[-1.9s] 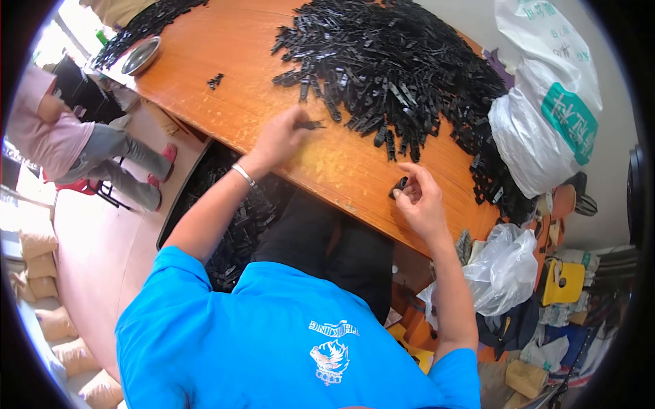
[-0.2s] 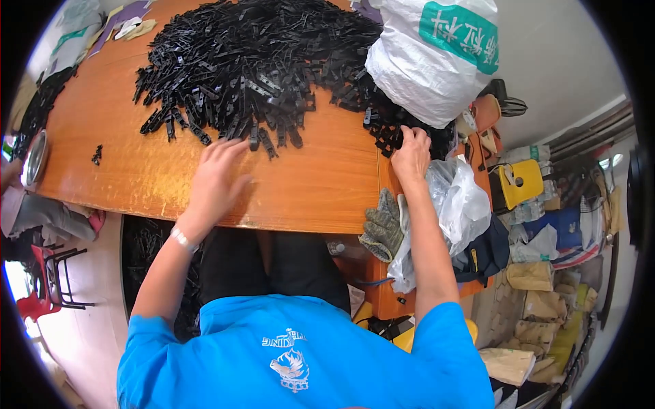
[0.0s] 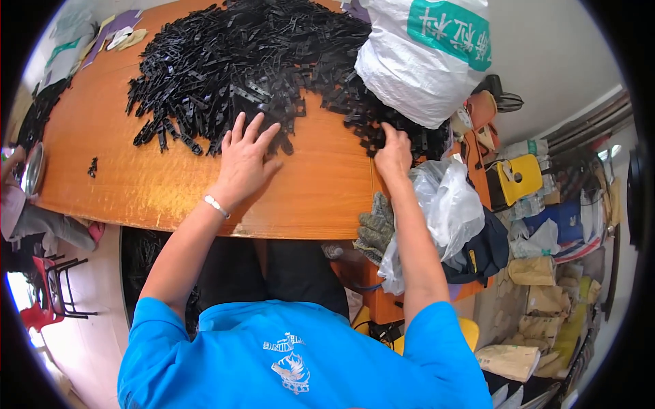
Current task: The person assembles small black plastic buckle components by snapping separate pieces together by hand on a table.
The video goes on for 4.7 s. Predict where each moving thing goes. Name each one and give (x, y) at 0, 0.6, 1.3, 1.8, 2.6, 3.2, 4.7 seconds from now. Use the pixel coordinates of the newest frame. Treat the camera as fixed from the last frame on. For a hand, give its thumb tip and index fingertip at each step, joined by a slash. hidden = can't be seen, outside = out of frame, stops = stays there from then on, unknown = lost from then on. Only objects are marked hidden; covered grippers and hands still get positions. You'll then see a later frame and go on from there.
long black buckle strip: hidden hidden (255, 176) (268, 161) (263, 186) (258, 230) hidden
short black buckle clip: hidden (324, 166) (308, 182) (306, 182) (275, 189) (273, 230) hidden
long black buckle strip: hidden hidden hidden hidden hidden (231, 188) (251, 189)
short black buckle clip: hidden hidden (329, 154) (329, 154) (329, 154) (329, 154) (322, 171)
left hand: (274, 159)/(273, 127) (242, 173)/(240, 144) (244, 190)/(249, 172) (253, 183)/(263, 163) (254, 191)/(249, 165) (259, 235)/(256, 202) (247, 187)/(253, 168)
right hand: (387, 148)/(384, 127) (344, 159)/(338, 146) (321, 179)/(315, 172) (314, 189)/(306, 176) (292, 198)/(282, 178) (268, 240)/(255, 223) (329, 160)/(319, 158)

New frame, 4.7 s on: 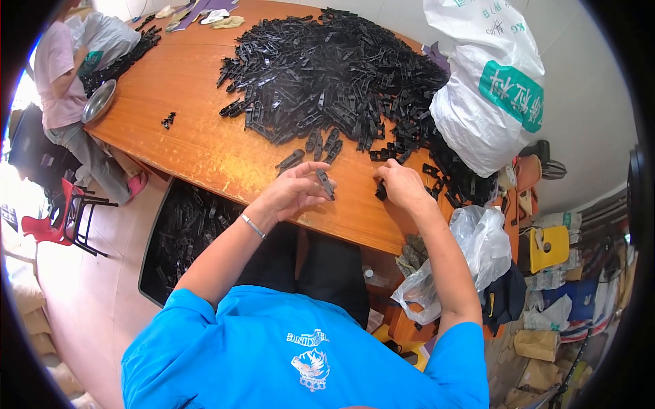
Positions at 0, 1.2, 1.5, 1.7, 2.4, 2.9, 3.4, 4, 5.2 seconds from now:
long black buckle strip: (325, 184) (333, 188) (330, 202) (320, 205) hidden hidden hidden hidden hidden
short black buckle clip: (382, 190) (347, 192) (339, 204) (336, 210) hidden hidden hidden hidden hidden
long black buckle strip: (292, 166) (292, 166) (292, 166) (292, 166) (292, 166) (293, 173) (317, 195) (313, 198) hidden
short black buckle clip: hidden (391, 187) (391, 187) (391, 187) (389, 185) (380, 199) (340, 185) (321, 204) hidden
left hand: (319, 183)/(328, 168) (332, 197)/(336, 179) (328, 204)/(331, 186) (326, 209)/(328, 188) (283, 185)/(282, 165) (282, 181)/(283, 169) (321, 201)/(323, 192) (318, 201)/(320, 191) (238, 218)/(240, 207)
right hand: (390, 181)/(382, 178) (353, 201)/(352, 187) (346, 212)/(344, 197) (337, 216)/(334, 199) (392, 194)/(392, 180) (374, 210)/(385, 196) (327, 181)/(330, 171) (326, 213)/(325, 189) (317, 212)/(318, 191)

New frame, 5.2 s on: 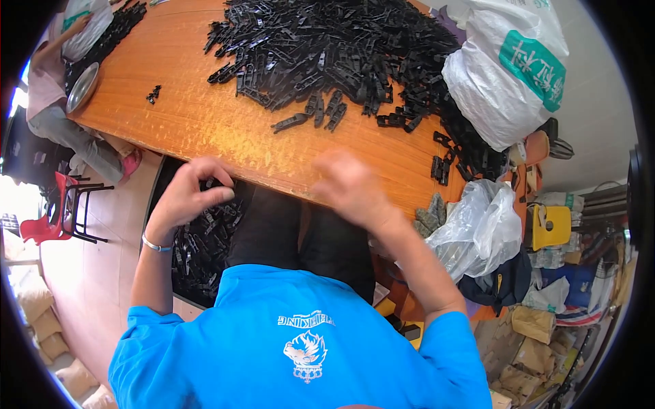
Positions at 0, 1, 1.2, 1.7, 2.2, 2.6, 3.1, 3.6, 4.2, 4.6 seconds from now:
long black buckle strip: (290, 122) (311, 145) (326, 156) (318, 170) (297, 194) hidden hidden hidden hidden hidden
short black buckle clip: hidden (348, 127) (342, 160) (332, 168) (324, 194) hidden hidden hidden hidden hidden
long black buckle strip: hidden hidden hidden hidden hidden hidden hidden (326, 144) (328, 165) (311, 180)
short black buckle clip: hidden hidden (383, 138) (383, 138) (383, 138) (383, 138) (382, 144) (365, 150) (347, 167) (332, 185)
left hand: (234, 196)/(236, 183) (312, 140)/(311, 132) (317, 146)/(321, 137) (315, 165)/(317, 146) (302, 199)/(307, 169) (236, 176)/(232, 169) (324, 130)/(325, 117) (314, 146)/(316, 138) (318, 162)/(321, 154) (313, 187)/(316, 163)
right hand: (322, 186)/(323, 163) (354, 136)/(350, 116) (337, 164)/(338, 144) (337, 178)/(337, 156) (318, 200)/(308, 185) (331, 189)/(324, 170) (391, 143)/(387, 135) (355, 158)/(357, 139) (335, 176)/(344, 162) (329, 189)/(328, 181)

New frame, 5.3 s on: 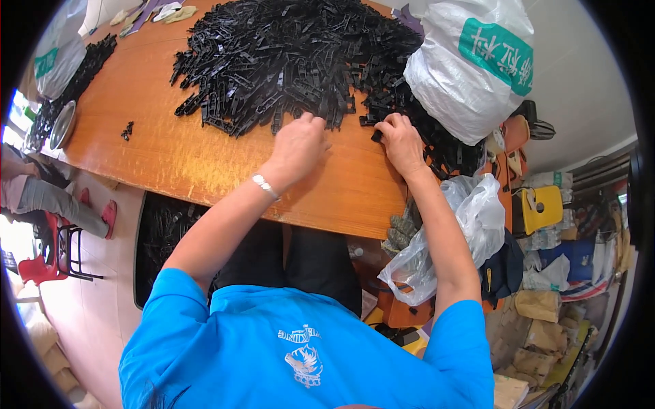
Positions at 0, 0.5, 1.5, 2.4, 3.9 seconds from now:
short black buckle clip: (377, 135) (350, 154) (316, 193) hidden hidden
short black buckle clip: hidden hidden (368, 125) (366, 126) (308, 179)
left hand: (321, 140)/(316, 131) (302, 137)/(302, 131) (304, 184)/(302, 169) (295, 134)/(294, 120) (287, 173)/(287, 157)
right hand: (386, 133)/(381, 127) (355, 154)/(359, 148) (317, 194)/(314, 178) (374, 131)/(377, 121) (319, 183)/(320, 170)

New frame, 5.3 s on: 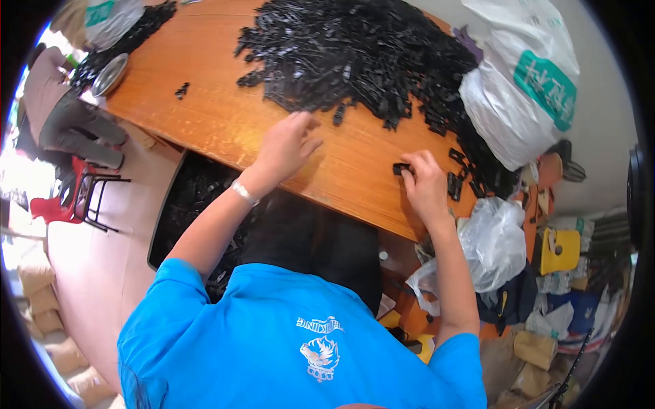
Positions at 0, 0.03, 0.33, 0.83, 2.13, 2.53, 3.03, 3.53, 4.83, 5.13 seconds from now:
long black buckle strip: (339, 115) (339, 115) (346, 129) (358, 155) hidden hidden hidden hidden hidden hidden
short black buckle clip: (401, 169) (401, 168) (396, 173) (385, 167) hidden hidden hidden hidden hidden hidden
left hand: (313, 143)/(311, 132) (322, 139)/(322, 129) (340, 125)/(346, 116) (342, 144)/(343, 139) (268, 145)/(268, 137) (364, 117)/(379, 94) (362, 123)/(375, 108) (361, 122)/(373, 105) (361, 116)/(365, 98) (355, 115)/(359, 97)
right hand: (400, 174)/(400, 160) (407, 172)/(407, 158) (401, 180)/(401, 168) (384, 179)/(386, 157) (464, 181)/(482, 169) (461, 183)/(472, 170) (441, 169)/(441, 154) (438, 106)/(441, 99) (398, 93)/(396, 83) (382, 99)/(379, 89)

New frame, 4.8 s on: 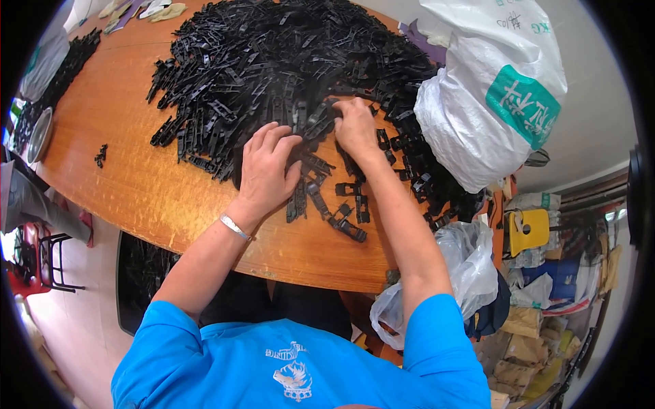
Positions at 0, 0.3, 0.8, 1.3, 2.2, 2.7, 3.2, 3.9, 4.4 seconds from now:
heap of black plastic buckle parts: (278, 80) (275, 78) (267, 78) (271, 74) (266, 89) stops
right hand: (338, 118)/(336, 106) (319, 130)/(315, 118) (353, 64)/(367, 63) (299, 95)/(307, 83) (373, 51)/(392, 52) (306, 63)/(324, 53) (392, 81)/(401, 81) (380, 109)/(385, 111) (392, 60)/(402, 56)

